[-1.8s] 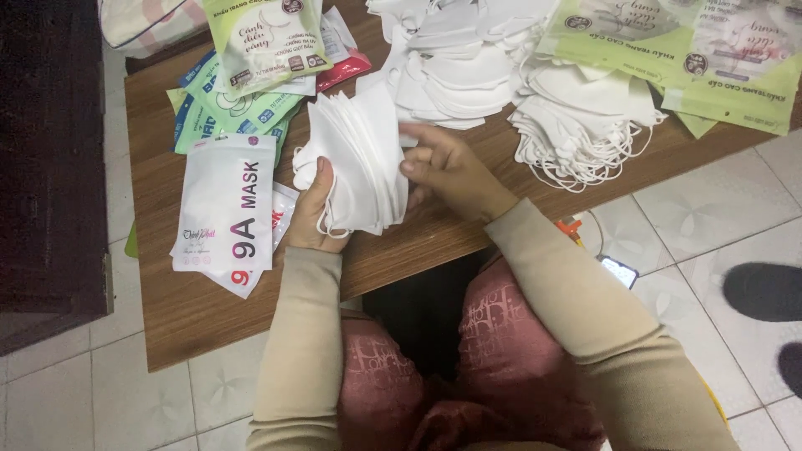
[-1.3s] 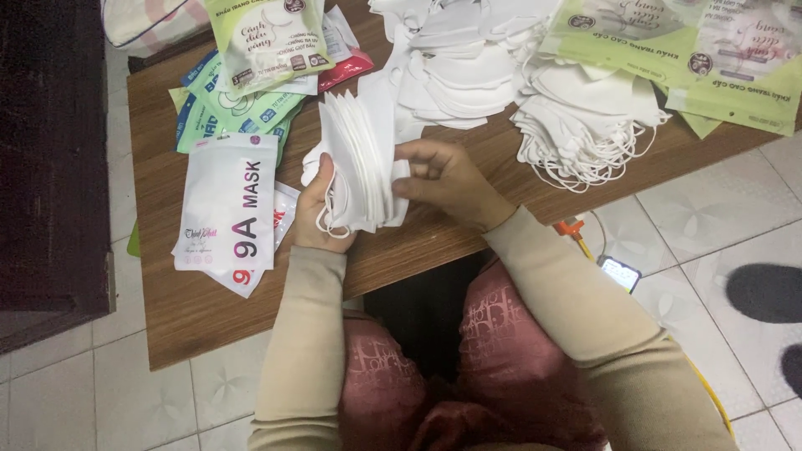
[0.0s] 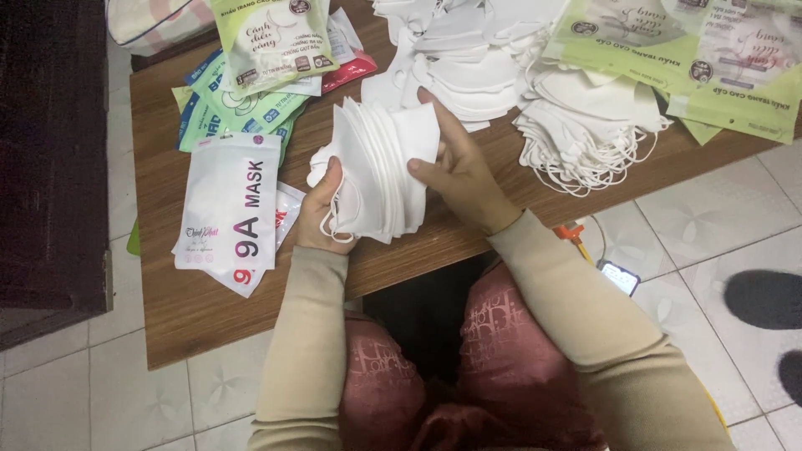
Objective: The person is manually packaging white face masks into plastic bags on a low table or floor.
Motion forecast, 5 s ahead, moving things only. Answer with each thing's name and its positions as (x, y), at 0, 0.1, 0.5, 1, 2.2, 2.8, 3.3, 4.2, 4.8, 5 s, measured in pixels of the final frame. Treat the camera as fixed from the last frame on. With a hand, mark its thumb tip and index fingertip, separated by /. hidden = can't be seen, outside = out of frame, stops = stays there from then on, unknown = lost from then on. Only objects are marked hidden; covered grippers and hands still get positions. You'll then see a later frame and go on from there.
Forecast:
stack of white face masks: (378, 169) (381, 170) (385, 173) (386, 176) (381, 174) (382, 175) (385, 179) (374, 162) (350, 236) (349, 224)
left hand: (337, 150)/(372, 137) (337, 153)/(367, 143) (349, 156)/(372, 147) (350, 155)/(371, 147) (349, 150)/(375, 143) (356, 151)/(379, 144) (361, 155)/(377, 146) (341, 140)/(356, 133) (346, 216)/(337, 208) (353, 189)/(351, 185)
right hand: (408, 160)/(421, 94) (411, 153)/(418, 92) (419, 148)/(426, 96) (420, 152)/(408, 118) (402, 177)/(399, 116) (415, 155)/(405, 123) (415, 154)/(406, 120) (431, 121)/(421, 117) (479, 98)/(470, 88) (419, 117)/(413, 108)

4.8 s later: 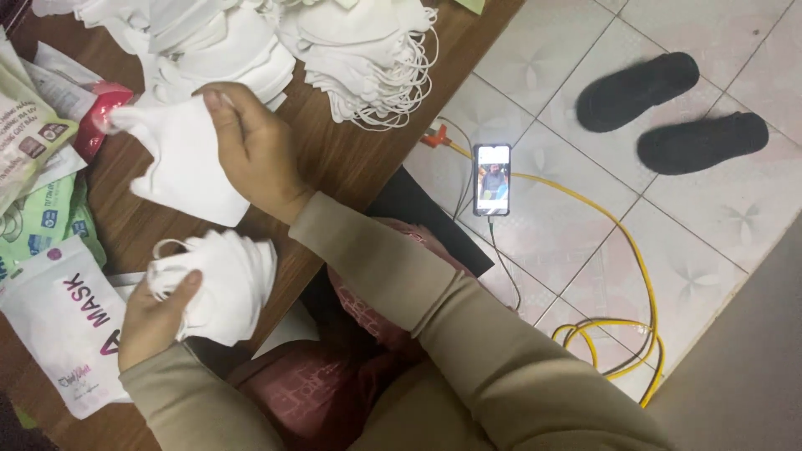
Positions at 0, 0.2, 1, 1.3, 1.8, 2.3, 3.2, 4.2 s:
stack of white face masks: (219, 286) (203, 282) (191, 237) (195, 224) (193, 231) (188, 231) (110, 182) (213, 155)
left hand: (196, 274)/(186, 267) (178, 251)/(177, 243) (185, 255)/(184, 220) (202, 269)/(113, 220) (215, 237)/(112, 215) (225, 219)/(160, 195) (148, 205)/(147, 194) (259, 217)/(223, 199)
right hand: (212, 105)/(200, 94) (172, 154)/(160, 145) (200, 248)/(148, 167) (218, 225)/(206, 202) (234, 243)/(201, 193) (215, 232)/(195, 200) unknown

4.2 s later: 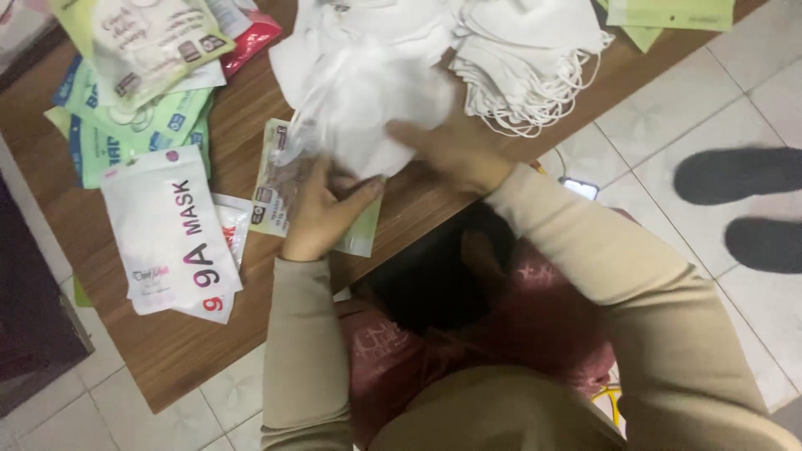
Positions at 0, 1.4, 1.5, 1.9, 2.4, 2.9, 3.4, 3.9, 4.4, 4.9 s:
stack of white face masks: (370, 115) (324, 180) (328, 178) hidden hidden hidden hidden hidden hidden hidden
light green plastic mask bag: (307, 194) (278, 147) (281, 144) (309, 153) (339, 216) (197, 213) (145, 203) (149, 209) stops
left hand: (386, 187)/(351, 158) (302, 178)/(292, 168) (301, 176)/(294, 168) (346, 180)/(337, 140) (276, 225)/(204, 197) (192, 252)/(150, 241) (137, 229)/(34, 270) (240, 139)/(222, 133) (214, 147)/(204, 140) (211, 150)/(201, 142)
right hand: (368, 125)/(395, 96) (338, 177)/(340, 153) (346, 180)/(344, 156) (337, 172)/(328, 146) (314, 187)/(299, 162) (368, 182)/(345, 161) (445, 90)/(435, 78) (409, 44)/(396, 32) (402, 85)/(384, 18) (321, 137)/(304, 98)

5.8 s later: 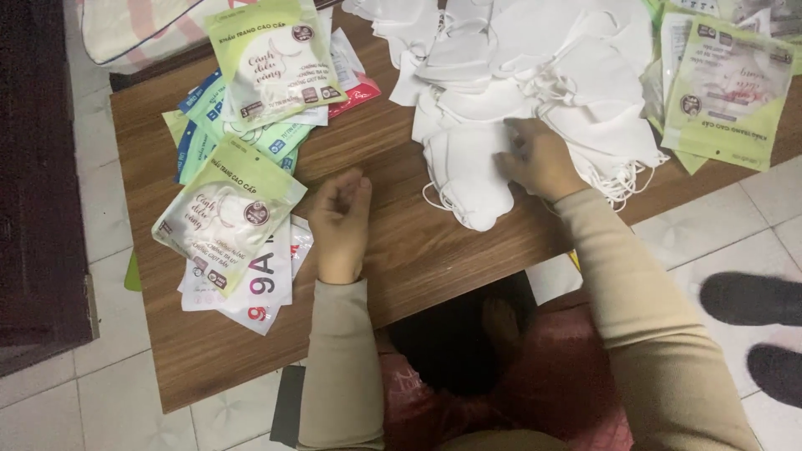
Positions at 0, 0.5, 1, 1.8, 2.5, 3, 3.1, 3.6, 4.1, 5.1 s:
thin stack of white face masks: hidden hidden (422, 213) (398, 213) (414, 214) (395, 210) (394, 209) (407, 214) (394, 205) (393, 209)
left hand: (363, 180)/(356, 171) (386, 185)/(379, 177) (399, 192)/(400, 183) (368, 191)/(367, 172) (383, 184)/(384, 180) (362, 192)/(367, 176) (361, 191)/(365, 176) (373, 175)/(377, 174) (365, 188)/(365, 173) (361, 189)/(364, 177)
right hand: (503, 157)/(507, 122) (508, 164)/(505, 148) (468, 177)/(466, 165) (500, 141)/(501, 134) (442, 178)/(433, 165) (484, 164)/(490, 141) (488, 154)/(490, 141) (447, 168)/(448, 157) (484, 162)/(492, 140) (487, 147)/(489, 143)

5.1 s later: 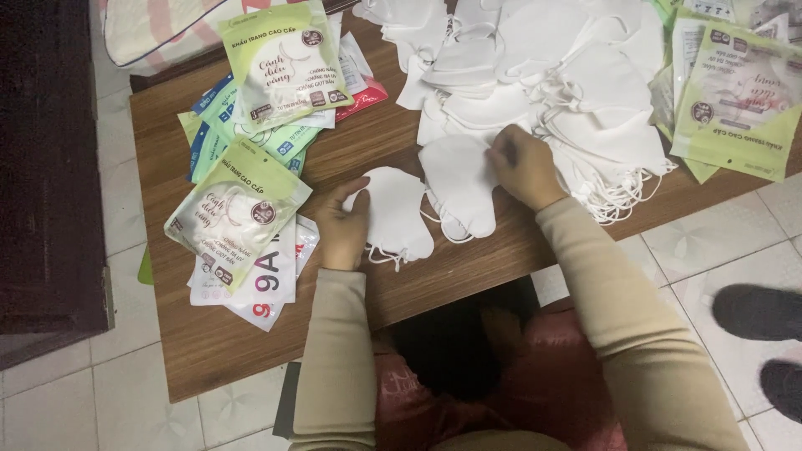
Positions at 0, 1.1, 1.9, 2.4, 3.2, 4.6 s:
thin stack of white face masks: (396, 213) (394, 209) (386, 208) (406, 217) (408, 214) (414, 205)
left hand: (365, 193)/(368, 181) (364, 191)/(363, 177) (358, 190)/(358, 176) (372, 181)/(379, 179) (357, 184)/(367, 195) (395, 196)/(375, 165)
right hand: (492, 153)/(495, 150) (485, 174)/(491, 152) (490, 136)/(491, 130) (445, 165)/(446, 159) (444, 186)/(450, 174) (446, 170)/(447, 163)

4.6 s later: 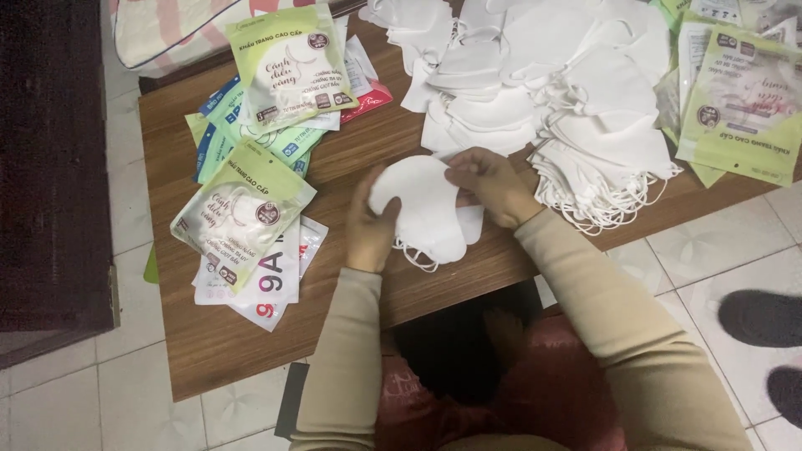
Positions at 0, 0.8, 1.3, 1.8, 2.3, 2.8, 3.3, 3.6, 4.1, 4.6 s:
small bunch of white face masks: (469, 222) (447, 192) hidden hidden hidden hidden hidden hidden hidden hidden
thin stack of white face masks: (416, 207) (383, 200) (401, 200) (383, 194) stops
loose bunch of white face masks: (486, 115) (486, 115) (486, 115) (474, 114) (501, 78) (486, 177) (482, 176) (479, 179) (497, 158) (480, 143)
left hand: (397, 197)/(378, 166) (366, 184)/(366, 179) (377, 193)/(373, 182) (359, 191)/(358, 178) (352, 189)/(351, 177) stops
right hand: (449, 172)/(450, 165) (472, 166)/(471, 162) (479, 155)/(473, 133) (506, 144)/(489, 102) (552, 72)/(551, 51) (509, 153)/(506, 123) (513, 166)/(517, 138) (474, 189)/(480, 163) (458, 193)/(467, 172) (521, 156)/(538, 131)

